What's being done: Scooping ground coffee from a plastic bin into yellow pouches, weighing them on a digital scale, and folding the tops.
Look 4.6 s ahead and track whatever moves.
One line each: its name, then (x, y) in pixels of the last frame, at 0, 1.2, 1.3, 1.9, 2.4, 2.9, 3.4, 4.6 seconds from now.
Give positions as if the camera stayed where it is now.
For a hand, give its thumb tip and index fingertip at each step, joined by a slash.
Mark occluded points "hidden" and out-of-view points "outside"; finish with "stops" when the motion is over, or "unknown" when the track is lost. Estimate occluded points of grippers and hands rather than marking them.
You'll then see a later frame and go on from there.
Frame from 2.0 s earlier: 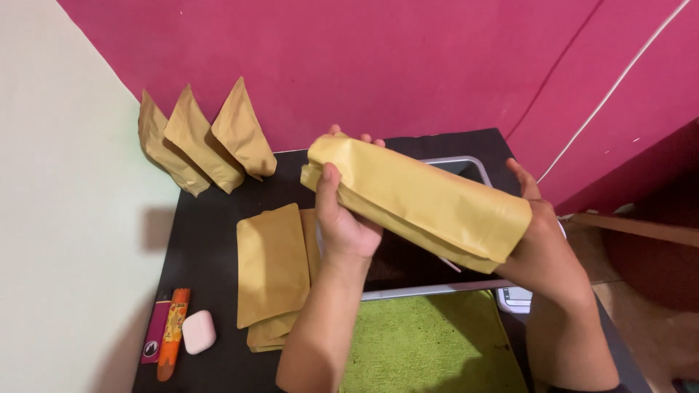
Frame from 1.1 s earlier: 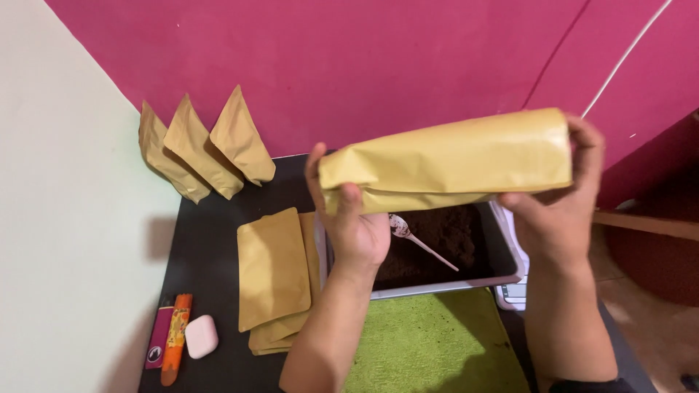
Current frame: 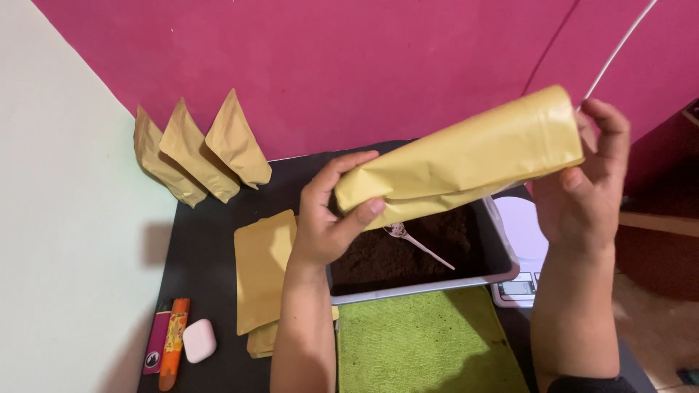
yellow paper pouch: (459, 159) (439, 183) (444, 189) (436, 209) (449, 225) (449, 218) (435, 208) (430, 228)
left hand: (382, 200)/(374, 158) (357, 208)/(352, 184) (365, 209)/(359, 188) (344, 172)/(357, 174) (408, 194)/(422, 188) (410, 192)/(424, 204) (429, 196)/(421, 200) (442, 266)/(433, 214)
right hand: (566, 174)/(589, 107) (502, 234)/(567, 101) (494, 196)/(536, 116) (495, 226)/(507, 230) (528, 271)/(511, 253) (485, 280)/(489, 215) (490, 223)/(484, 211) (445, 229)/(449, 212)

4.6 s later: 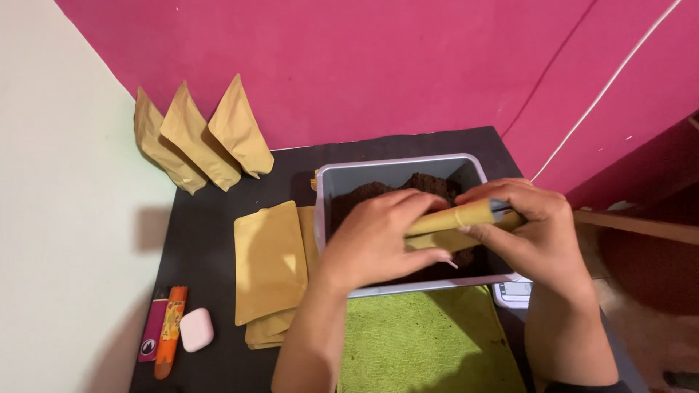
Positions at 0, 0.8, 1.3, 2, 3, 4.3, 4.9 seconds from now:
yellow paper pouch: (442, 224) (454, 231) (457, 238) (467, 238) (495, 224) (444, 262) (465, 287)
left hand: (454, 263)/(445, 210) (455, 231)/(450, 223) (465, 233)/(454, 242) (483, 237)/(484, 213) (450, 249)/(455, 203) (411, 319)/(459, 231) (427, 218)/(444, 210)
right hand: (458, 226)/(463, 208) (485, 225)/(480, 212) (496, 247)/(489, 242) (486, 243)/(498, 199) (533, 204)/(560, 163) (498, 279)/(522, 260) (547, 346)/(531, 379)

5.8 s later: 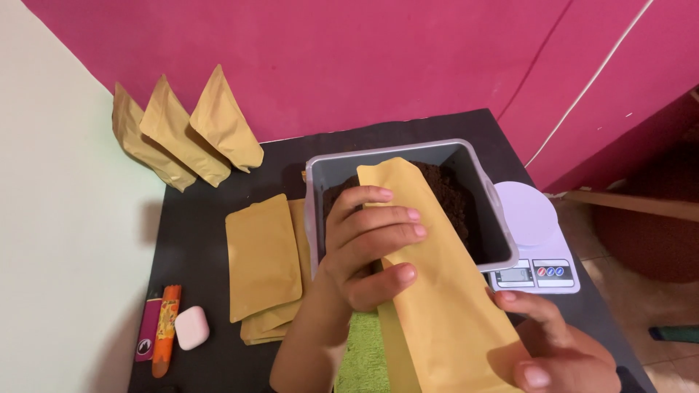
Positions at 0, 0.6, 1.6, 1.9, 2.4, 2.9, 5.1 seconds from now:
yellow paper pouch: (437, 278) (421, 168) (265, 228) (270, 232) stops
white plastic spoon: (414, 241) (414, 241) (414, 241) (414, 241) (414, 241) (414, 241) (370, 178)
left hand: (407, 263)/(415, 256) (397, 202)/(387, 132) (286, 233)/(237, 222) (230, 326)/(162, 315) outside (448, 337)/(439, 317) (432, 300)/(448, 292)
right hand: (532, 373)/(527, 378) (456, 208)/(465, 197) (412, 211)/(404, 191) (426, 213)/(418, 183) (463, 231)/(448, 185) (444, 207)/(430, 188) (393, 160)/(404, 169)

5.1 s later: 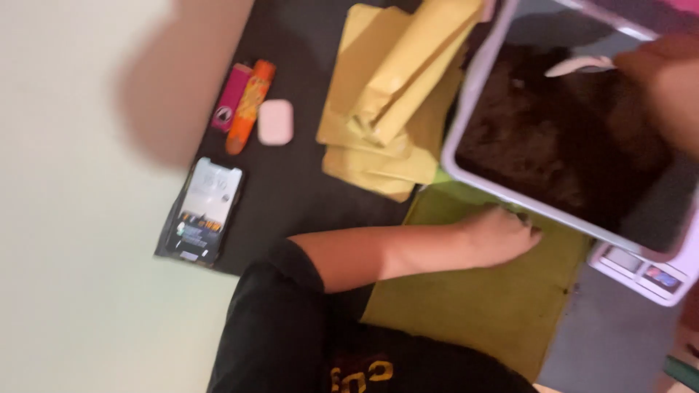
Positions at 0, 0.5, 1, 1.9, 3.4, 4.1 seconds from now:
white plastic spoon: (590, 64) (681, 78) outside (637, 194) (570, 155) (498, 133)
left hand: (509, 229)/(530, 231) (518, 224)/(546, 224) (512, 220)/(551, 221) (528, 239)/(554, 220) (539, 248)/(558, 227) (520, 252)/(531, 230)
right hand: (618, 53)/(619, 76) outside outside (618, 203)/(609, 203) (564, 147)/(572, 166) (496, 133)/(504, 144)

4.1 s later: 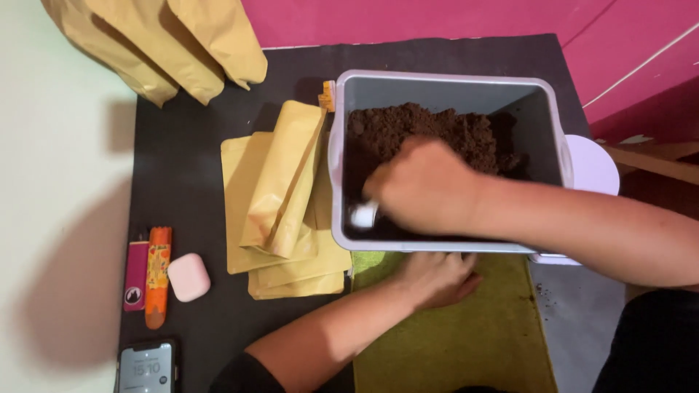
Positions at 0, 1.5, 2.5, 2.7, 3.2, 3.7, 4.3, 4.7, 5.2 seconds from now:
white plastic spoon: (370, 209) (386, 152) (458, 114) (498, 122) hidden hidden (520, 212) (521, 177) (489, 202)
left hand: (474, 278)/(471, 253) (478, 286)/(468, 269) (481, 278)/(485, 243) (480, 277)/(475, 248) (477, 278)/(473, 251) (477, 282)/(473, 253) (472, 280)/(476, 249) stops
right hand: (382, 197)/(394, 204) (404, 129)/(414, 142) (478, 93)/(488, 109) (530, 112)/(531, 124) (536, 118)/(540, 130) (539, 179)/(549, 180) (519, 200)/(540, 202) (555, 159)/(571, 168) (494, 195)/(511, 203)

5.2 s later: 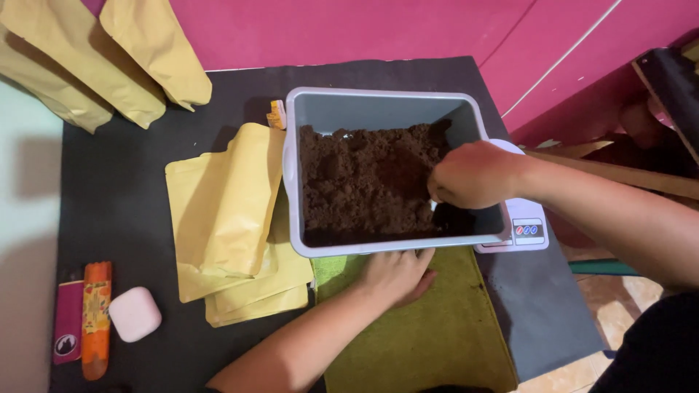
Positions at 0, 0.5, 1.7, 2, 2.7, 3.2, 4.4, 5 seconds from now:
white plastic spoon: (434, 202) (385, 159) (353, 140) (360, 191) (342, 164) (375, 177) (394, 189) (457, 195)
right hand: (437, 196)/(452, 201) (408, 153)/(421, 165) (374, 131)/(386, 138) (390, 179)/(374, 183) (353, 153)/(360, 155) (388, 167)/(394, 170) (411, 167)/(417, 175) (471, 195)/(471, 186)

